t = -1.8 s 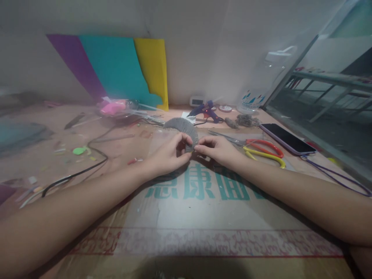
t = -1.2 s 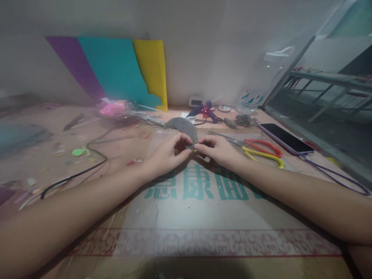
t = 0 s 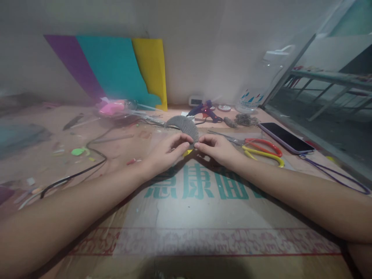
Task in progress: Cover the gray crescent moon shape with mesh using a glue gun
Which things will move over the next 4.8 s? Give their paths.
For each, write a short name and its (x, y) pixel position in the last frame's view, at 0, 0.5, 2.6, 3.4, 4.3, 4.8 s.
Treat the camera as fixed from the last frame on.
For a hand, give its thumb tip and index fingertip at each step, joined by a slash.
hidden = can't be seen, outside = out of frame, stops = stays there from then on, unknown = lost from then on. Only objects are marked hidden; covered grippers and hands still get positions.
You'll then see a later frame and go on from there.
left hand: (189, 144)/(192, 143) (183, 139)/(182, 136) unknown
right hand: (193, 145)/(198, 149) (194, 141)/(199, 147) (194, 143)/(198, 148) (195, 143)/(198, 146) (194, 144)/(195, 147) (199, 139)/(196, 138)

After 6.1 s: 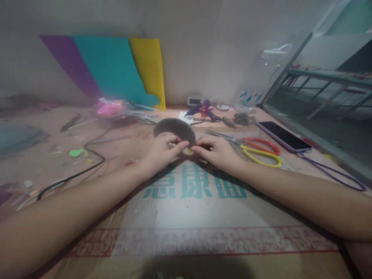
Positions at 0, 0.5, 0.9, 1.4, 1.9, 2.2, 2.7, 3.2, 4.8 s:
gray yarn-wrapped crescent moon: (177, 126) (176, 124) (176, 123) (178, 125) (177, 124) (177, 124) (177, 124) (177, 137) (173, 124)
loose gray yarn: (196, 142) (196, 141) (195, 141) (196, 141) (196, 144) (197, 142) (197, 144) (201, 148) (221, 157)
left hand: (189, 142)/(183, 150) (183, 136)/(179, 145) (182, 135)/(178, 144) (184, 138)/(180, 148) (184, 138)/(180, 147) (184, 137)/(180, 147) (185, 138)/(180, 147) (191, 143)/(191, 145) (184, 135)/(180, 140)
right hand: (192, 147)/(194, 153) (194, 142)/(198, 143) (194, 142)/(193, 137) (197, 140)/(197, 146) (195, 143)/(196, 152) (198, 138)/(193, 142) (190, 149)/(193, 149) (198, 149)/(198, 148) unknown

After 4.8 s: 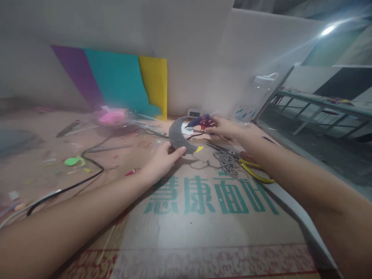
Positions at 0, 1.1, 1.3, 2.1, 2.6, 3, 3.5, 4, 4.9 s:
gray yarn-wrapped crescent moon: (176, 136) (171, 136) (170, 136) stops
blue glue gun: hidden (227, 140) (220, 148) (219, 151) stops
left hand: (187, 148)/(183, 152) (181, 144)/(178, 148) (178, 141)/(176, 147) stops

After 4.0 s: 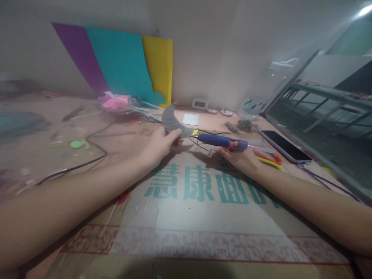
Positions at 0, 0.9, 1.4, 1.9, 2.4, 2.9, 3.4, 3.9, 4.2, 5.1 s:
blue glue gun: (221, 142) (222, 142) (223, 140) (224, 139) (224, 138) (228, 136) (226, 136) stops
right hand: (213, 145)/(218, 147) (212, 144)/(218, 144) (213, 144)/(219, 146) (215, 141)/(216, 141) (215, 140)/(216, 139) (220, 139)/(218, 143) (218, 140)/(218, 144) (218, 141)/(219, 146) (218, 140)/(219, 145) (216, 141)/(222, 143)

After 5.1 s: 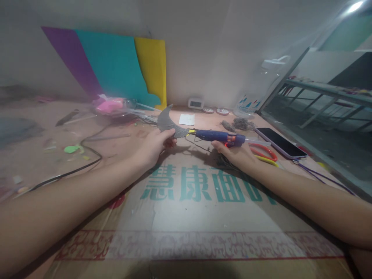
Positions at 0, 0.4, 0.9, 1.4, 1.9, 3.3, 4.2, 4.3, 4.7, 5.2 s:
blue glue gun: (219, 137) (219, 137) (218, 136) (218, 135) (225, 116) (224, 125) (223, 134) (222, 134) stops
right hand: (211, 141)/(217, 142) (211, 140)/(216, 141) (211, 140)/(215, 143) (211, 138)/(215, 143) (220, 121)/(217, 124) (216, 130)/(217, 137) (214, 137)/(214, 142) (214, 138)/(213, 143) (213, 139)/(212, 138) (212, 139)/(211, 139)

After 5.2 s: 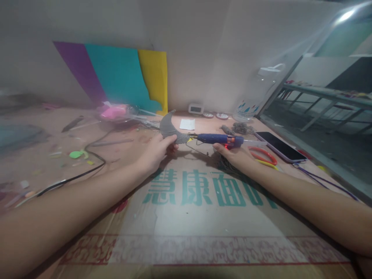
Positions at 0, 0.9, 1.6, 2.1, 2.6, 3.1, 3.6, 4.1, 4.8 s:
blue glue gun: (220, 139) (219, 139) (221, 139) (220, 139) (220, 139) (232, 124) (207, 106) (199, 115) (200, 114)
loose gray yarn: (225, 164) (225, 164) (225, 164) (225, 164) (225, 164) (225, 164) (225, 164) (225, 164) (214, 159)
right hand: (212, 143)/(211, 143) (211, 143)/(212, 143) (213, 142)/(212, 140) (212, 142)/(212, 137) (211, 142)/(212, 140) (226, 128)/(220, 137) (203, 115)/(206, 117) (201, 120)/(203, 123) (193, 146)/(194, 148)

